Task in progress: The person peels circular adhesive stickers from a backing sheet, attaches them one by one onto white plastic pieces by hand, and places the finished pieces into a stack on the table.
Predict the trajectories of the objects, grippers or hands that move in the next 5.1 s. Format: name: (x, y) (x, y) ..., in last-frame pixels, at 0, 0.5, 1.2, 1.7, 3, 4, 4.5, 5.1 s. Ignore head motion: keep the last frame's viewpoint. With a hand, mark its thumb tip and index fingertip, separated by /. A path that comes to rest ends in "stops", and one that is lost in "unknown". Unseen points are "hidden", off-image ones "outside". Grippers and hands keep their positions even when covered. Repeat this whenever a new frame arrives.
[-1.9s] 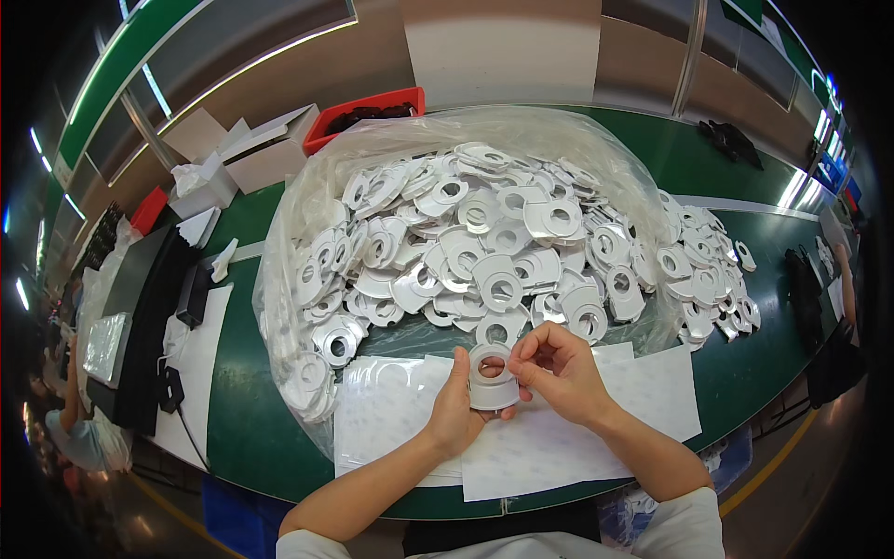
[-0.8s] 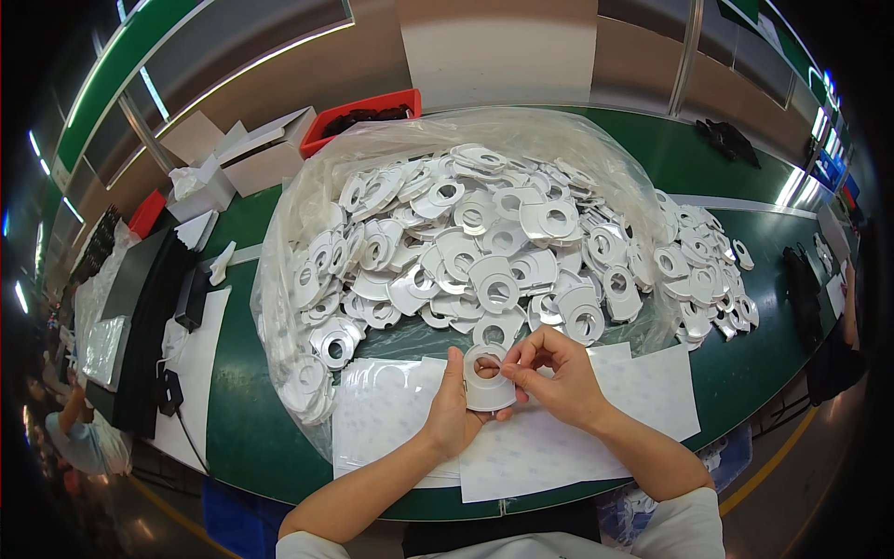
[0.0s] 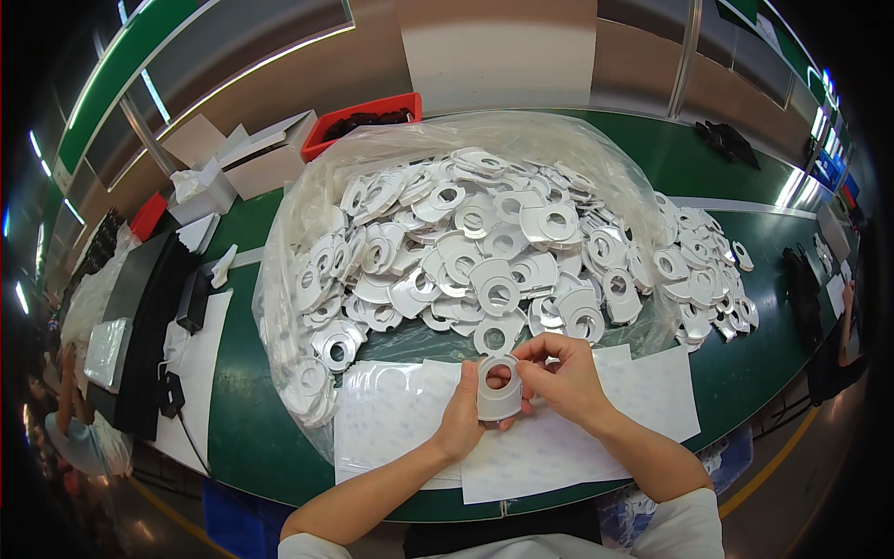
white plastic piece with round hole: (499, 389) (507, 396) (531, 339) hidden hidden hidden hidden hidden
white plastic piece with round hole: (337, 345) (337, 345) (337, 345) (338, 337) (478, 366) (493, 376) stops
left hand: (456, 357)/(520, 371) (470, 361)/(521, 390) (460, 337)/(515, 348) (357, 363)/(343, 354) (443, 334)/(484, 362) (453, 345)/(512, 349) stops
right hand: (518, 368)/(515, 361) (507, 379)/(537, 372) (572, 316)/(568, 315) (507, 412)/(505, 403) (498, 455)/(497, 441) (516, 359)/(518, 343) (512, 362)/(514, 347) (512, 365)/(515, 351)

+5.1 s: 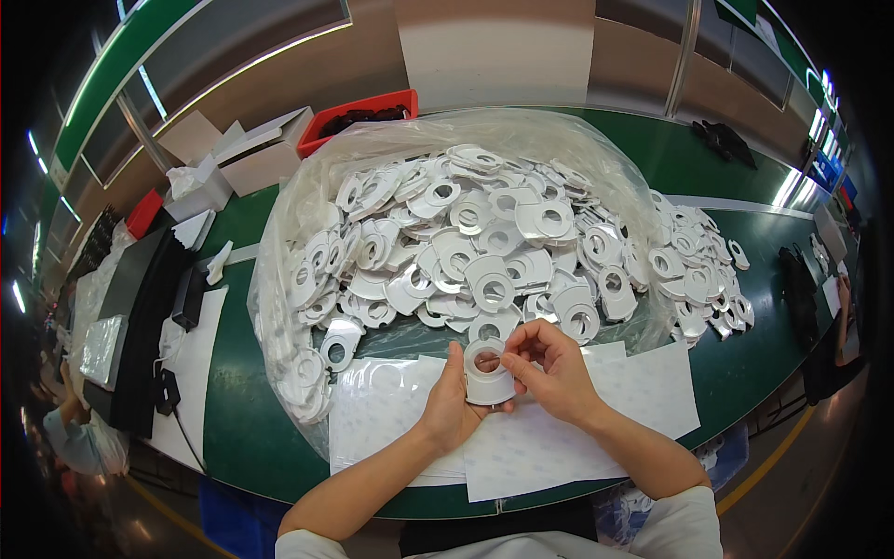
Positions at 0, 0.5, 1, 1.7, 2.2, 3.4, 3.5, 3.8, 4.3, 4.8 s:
white plastic piece with round hole: (487, 375) (487, 374) (490, 375) (502, 386) (513, 343) hidden hidden hidden hidden hidden
white plastic piece with round hole: (339, 344) (339, 344) (339, 344) (339, 344) (339, 344) (427, 326) (439, 328) (489, 367) (500, 375) (493, 377)
ring-shaped adhesive sticker: (486, 359) (485, 360) (489, 362) (505, 372) hidden hidden hidden hidden hidden hidden
left hand: (448, 342)/(507, 351) (446, 342)/(500, 353) (447, 343)/(510, 349) (458, 347)/(523, 371) (431, 328)/(483, 323) (431, 333)/(406, 338) (442, 341)/(416, 344) (492, 381)/(476, 372) (461, 340)/(509, 358) (457, 346)/(513, 355)
right hand: (507, 361)/(510, 348) (509, 367)/(508, 352) (513, 355)/(508, 348) (505, 376)/(537, 366) (549, 317)/(548, 313) (493, 473)/(490, 461) (492, 472)/(490, 460) (491, 472)/(489, 461) (499, 482)/(501, 477) (524, 409)/(529, 397)

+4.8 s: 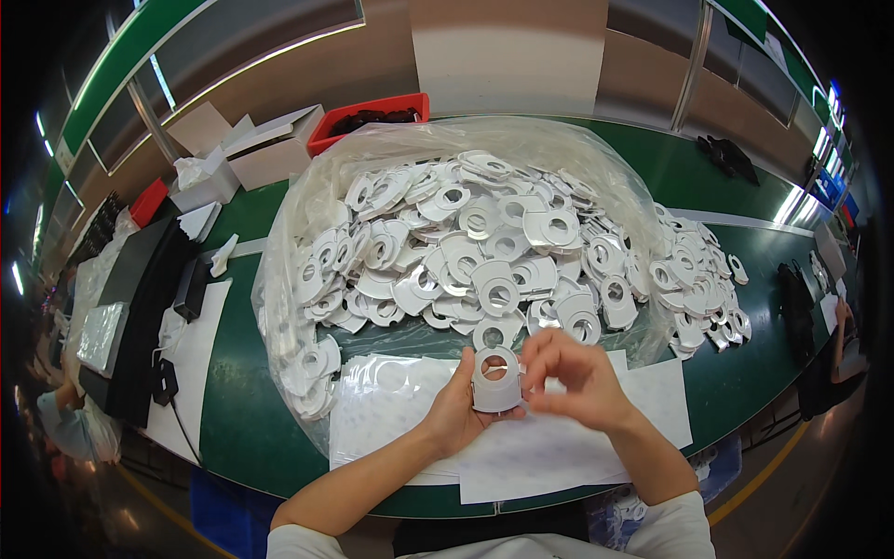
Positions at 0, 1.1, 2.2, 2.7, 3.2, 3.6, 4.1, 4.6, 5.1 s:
white plastic piece with round hole: (496, 380) (491, 380) (489, 381) (493, 386) (505, 397) (501, 399) (505, 405) (510, 381) hidden
ring-shaped adhesive sticker: (508, 370) (489, 366) (486, 367) (494, 372) (508, 385) (505, 386) (512, 394) hidden hidden
left hand: (461, 348)/(516, 359) (456, 346)/(515, 359) (493, 371)/(504, 366) (501, 376)/(508, 362) (479, 358)/(516, 356) (459, 344)/(521, 359) (472, 347)/(531, 370) (467, 341)/(514, 352) (325, 369)/(312, 350)
right hand: (528, 411)/(533, 399) (509, 364)/(508, 369) (507, 367)/(507, 368) (519, 363)/(513, 352) (521, 366)/(529, 368) (515, 372)/(532, 373) (513, 407)/(543, 384) (547, 344)/(547, 352) (505, 395)/(502, 382)

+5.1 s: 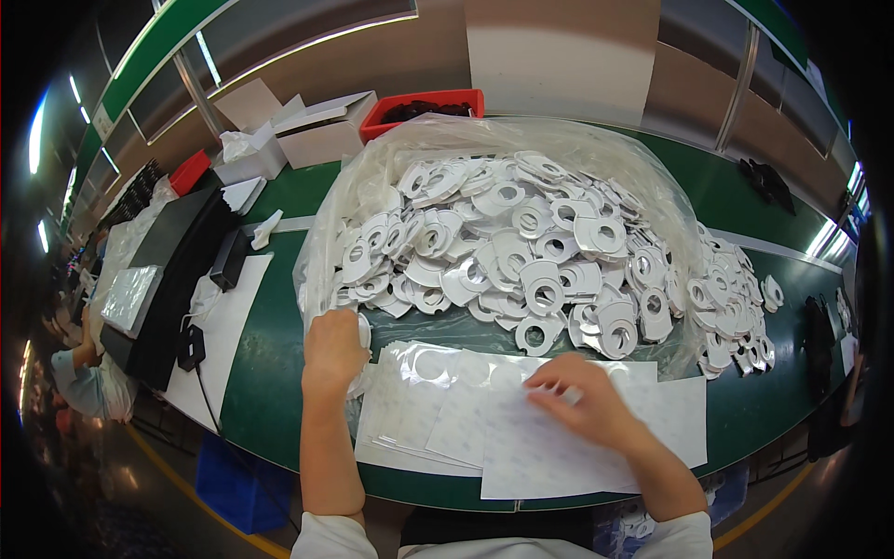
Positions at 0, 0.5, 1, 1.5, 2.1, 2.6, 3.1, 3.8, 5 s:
white plastic piece with round hole: hidden (353, 335) (477, 323) (521, 367) (504, 342) (524, 379) (525, 380) (524, 379) (530, 384)
ring-shaped adhesive sticker: hidden hidden hidden hidden (593, 370) (527, 363) (526, 364) (524, 363) (531, 372)
glossy white sticker backing sheet: (595, 439) (615, 434) stops
left hand: (363, 350)/(352, 330) (358, 356)/(338, 332) (475, 327)/(478, 285) (524, 390)/(530, 345) (499, 338)/(525, 333) (496, 341)/(546, 358) (497, 340)/(545, 359) (511, 349)/(543, 360) (534, 381)/(541, 355)
right hand: (542, 392)/(541, 379) (546, 418)/(554, 395) (542, 417)/(549, 392) (536, 428)/(543, 415) (590, 387)/(594, 384) (547, 363)/(549, 366) (545, 365)/(548, 367) (542, 366)/(548, 371) (553, 366)/(546, 364)

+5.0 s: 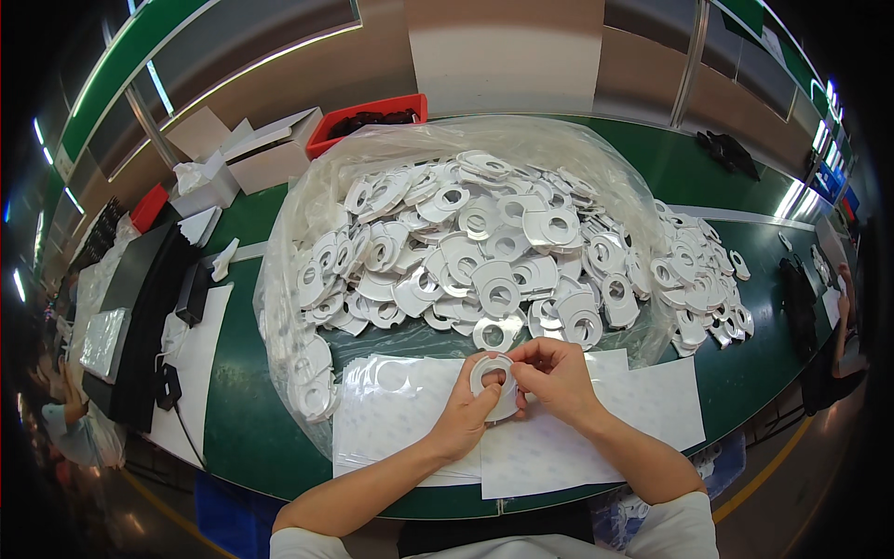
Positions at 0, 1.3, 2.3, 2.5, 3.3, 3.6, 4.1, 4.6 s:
white plastic piece with round hole: (494, 387) (649, 222) hidden hidden hidden hidden hidden hidden
glossy white sticker backing sheet: (594, 428) (594, 428) (594, 428) (587, 423) (513, 417) (513, 417) (513, 407) (494, 416)
stack of glossy white sticker sheets: (420, 418) (420, 418) (420, 418) (420, 418) (420, 418) (420, 418) (420, 418) (362, 423)
clear plastic bag of white pieces: (467, 249) (467, 249) (467, 249) (467, 249) (451, 260) (453, 257) (471, 250) (465, 240)
left hand: (498, 384)/(503, 357) (454, 348)/(458, 314) (347, 319)/(322, 306) (346, 317)/(323, 306) (290, 321)/(254, 306) (300, 356)/(277, 333) (323, 328)/(330, 305) (291, 244)/(292, 258)
right hand: (515, 367)/(508, 365) (660, 261)/(650, 255) (649, 362)/(649, 323) (690, 413)/(733, 381) (701, 486)/(702, 482) (712, 507)/(716, 504) (608, 454)/(638, 414) (582, 436)/(592, 385)

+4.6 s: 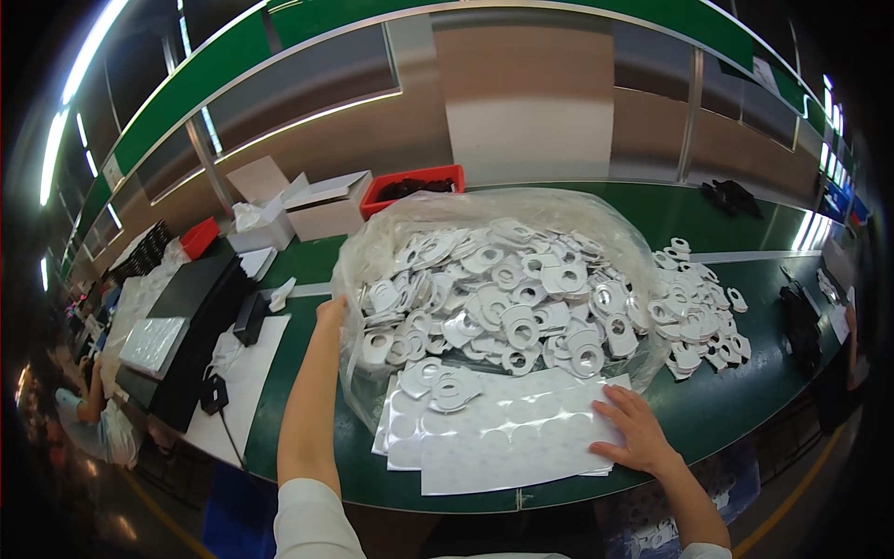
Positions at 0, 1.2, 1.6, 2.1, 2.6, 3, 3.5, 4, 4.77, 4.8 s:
glossy white sticker backing sheet: (520, 437) (528, 451) (528, 451) (528, 451) (528, 451) (528, 451) (520, 452) (498, 431) stops
stack of glossy white sticker sheets: (411, 428) (413, 440) (413, 440) (413, 440) (413, 440) (413, 440) (411, 453) (437, 457) (470, 386) (470, 386)
left hand: (350, 287)/(348, 299) (411, 385)/(381, 329) (487, 358)/(463, 305) (456, 360)/(450, 309) (429, 378)/(409, 338) (407, 371)/(386, 336) (434, 521)/(416, 442) (415, 486)/(408, 426) (425, 369)/(421, 360) (425, 367)/(420, 359)
right hand: (595, 449)/(603, 405) (553, 404)/(559, 348) (515, 355)/(525, 291) (608, 282)/(631, 261) (609, 272)/(622, 258) (677, 309)/(680, 293) (583, 487)/(589, 428) (568, 471)/(565, 439) (580, 469)/(572, 444) (578, 469)/(570, 444)

